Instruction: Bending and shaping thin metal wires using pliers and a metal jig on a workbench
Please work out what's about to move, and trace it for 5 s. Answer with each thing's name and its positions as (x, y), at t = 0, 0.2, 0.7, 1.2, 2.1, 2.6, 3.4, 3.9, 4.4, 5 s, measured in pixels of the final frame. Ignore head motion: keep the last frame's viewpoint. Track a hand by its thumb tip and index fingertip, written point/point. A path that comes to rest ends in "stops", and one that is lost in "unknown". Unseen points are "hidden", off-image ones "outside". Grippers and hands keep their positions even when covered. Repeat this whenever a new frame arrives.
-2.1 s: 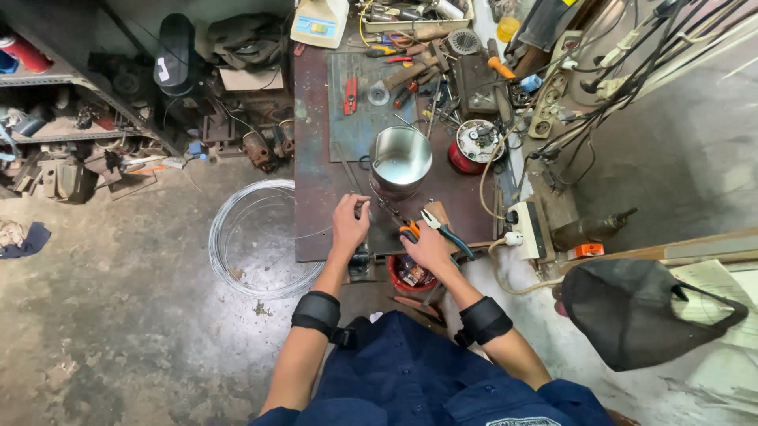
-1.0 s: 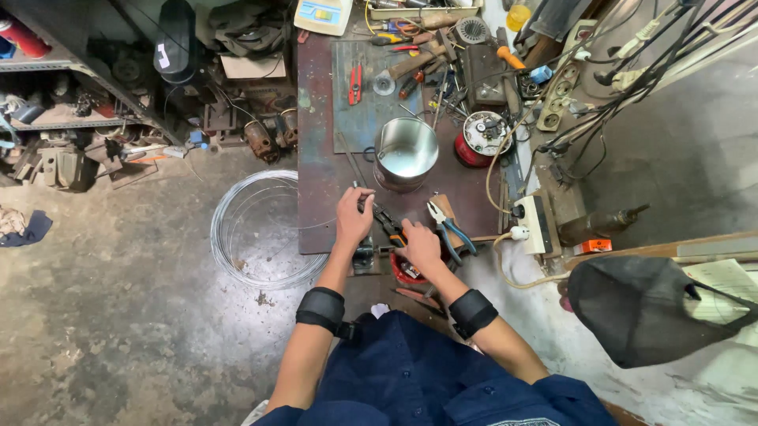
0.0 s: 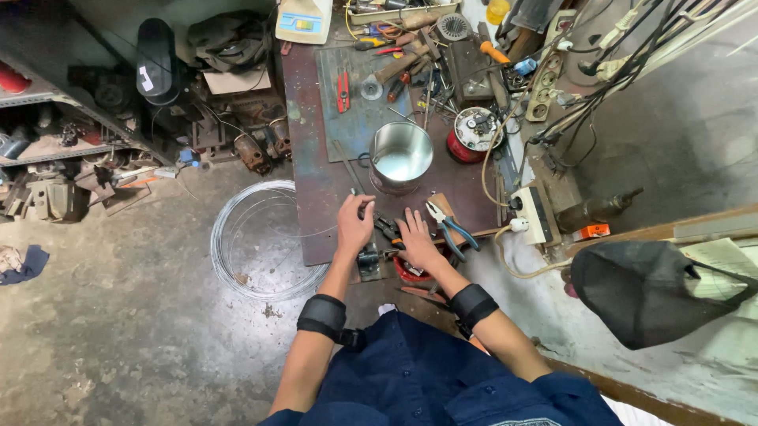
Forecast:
long thin wire strand: (314, 233) (301, 219) (292, 229) (273, 204) (300, 278) (299, 268) (296, 264) (265, 266) (268, 259) (285, 261)
left hand: (371, 203)/(371, 198) (355, 199)/(356, 192) (352, 202)/(349, 198) (306, 203)/(307, 199) (341, 215)/(343, 206) (358, 211)/(360, 205) (361, 207)/(362, 201) (335, 205)/(327, 193) (355, 199)/(364, 191) (369, 203)/(369, 195)
right hand: (399, 254)/(399, 218) (399, 254)/(398, 219) (399, 255)/(398, 218) (396, 253)/(398, 217) (396, 254)/(399, 217) (396, 253)/(399, 217) (401, 248)/(401, 215) (396, 240)/(404, 213) (393, 238)/(406, 211) (391, 236)/(405, 211)

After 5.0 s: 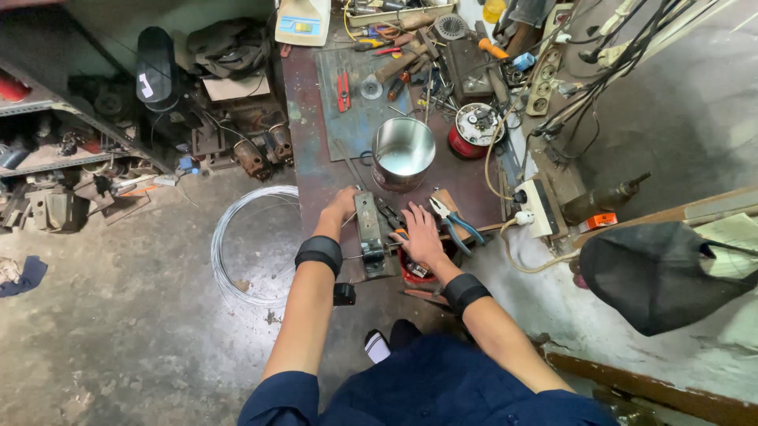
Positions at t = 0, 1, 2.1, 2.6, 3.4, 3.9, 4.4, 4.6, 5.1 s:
blue-handled pliers: (454, 222) (454, 222) (454, 222) (452, 220) (458, 217) (430, 217) (414, 217) stops
left hand: (368, 203)/(367, 195) (348, 192)/(350, 183) (383, 219)/(376, 216) stops
right hand: (391, 235)/(404, 209) (394, 235)/(406, 208) (391, 241)/(403, 210) (428, 239)/(435, 218) (458, 235)/(464, 213) (434, 238)/(436, 206) (418, 238)/(413, 204) stops

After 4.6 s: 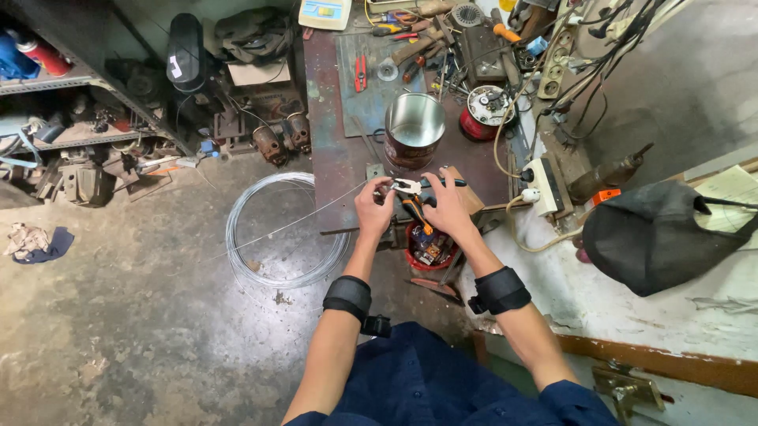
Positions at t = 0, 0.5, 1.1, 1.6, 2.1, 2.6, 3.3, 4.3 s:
blue-handled pliers: (424, 187) (426, 189) (425, 191) (425, 189) (425, 190) (426, 190) (421, 198) (470, 197)
left hand: (393, 190)/(389, 179) (395, 190)/(390, 181) (395, 188)/(386, 189) (394, 190)/(383, 188) (393, 192)/(381, 192) (395, 187)/(383, 192) (396, 190)/(386, 188) (398, 185)/(394, 175)
right hand: (427, 206)/(425, 174) (428, 205)/(428, 176) (428, 205)/(428, 183) (431, 206)/(429, 177) (432, 208)/(429, 179) (428, 207)/(430, 186) (426, 211)/(431, 195) (461, 208)/(480, 187)

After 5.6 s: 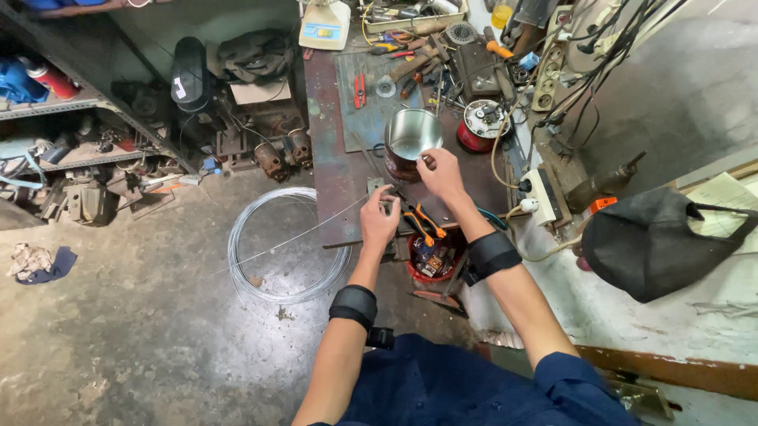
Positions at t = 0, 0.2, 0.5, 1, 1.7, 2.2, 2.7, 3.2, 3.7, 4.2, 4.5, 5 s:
long thin wire strand: (304, 233) (303, 233) (304, 233) (305, 232) (306, 232) (306, 231) (302, 238) (359, 281) (358, 286) (363, 243) stops
left hand: (398, 201)/(389, 184) (396, 200)/(389, 186) (396, 200)/(390, 189) (396, 200)/(392, 194) (396, 201)/(392, 195) (398, 195)/(397, 187) (371, 188)/(375, 182) (358, 224)/(360, 213) (364, 244)/(364, 237) stops
right hand: (418, 160)/(421, 155) (417, 155)/(420, 151) (418, 158)/(416, 161) (409, 185)/(414, 157) (438, 209)/(452, 174) (437, 223)/(453, 189) (436, 222)/(452, 187) (436, 223)/(452, 189) (413, 230)/(413, 212) (407, 235)/(401, 231) (404, 226)/(396, 222) (395, 207)/(390, 203)

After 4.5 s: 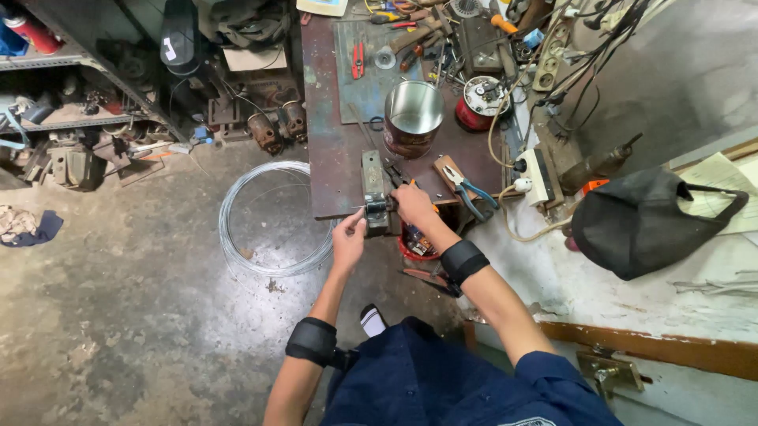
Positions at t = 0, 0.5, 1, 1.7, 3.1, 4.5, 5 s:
metal crank rod of the jig: (392, 202) (391, 206) (390, 207) (391, 206) (399, 218) (395, 199) (401, 222)
left hand: (364, 220)/(363, 209) (366, 220)/(365, 208) (366, 221)/(364, 210) (366, 222)/(366, 211) (367, 224)/(369, 222) (370, 226)/(372, 226) (372, 227)/(375, 228)
right hand: (402, 202)/(394, 198) (394, 182)/(389, 177) (393, 184)/(388, 178) (398, 195)/(392, 187) (404, 230)/(405, 225) (394, 185)/(398, 187) (407, 240)/(411, 240)

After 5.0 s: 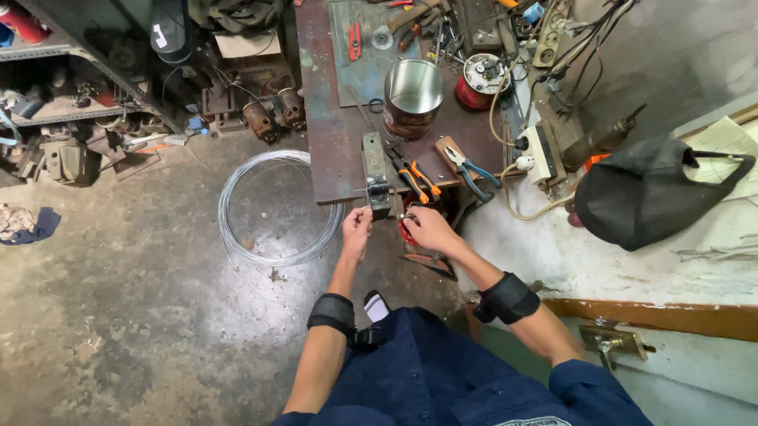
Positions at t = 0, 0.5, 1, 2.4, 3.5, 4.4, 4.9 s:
metal crank rod of the jig: (398, 202) (396, 178) (393, 177) (392, 174) (392, 175) (396, 191) (393, 181)
right hand: (404, 220)/(409, 220) (402, 154)/(403, 158) (395, 159)/(393, 159) (394, 148)/(390, 146) (394, 155)/(394, 152) (409, 197)/(408, 193) (397, 173)/(395, 168)

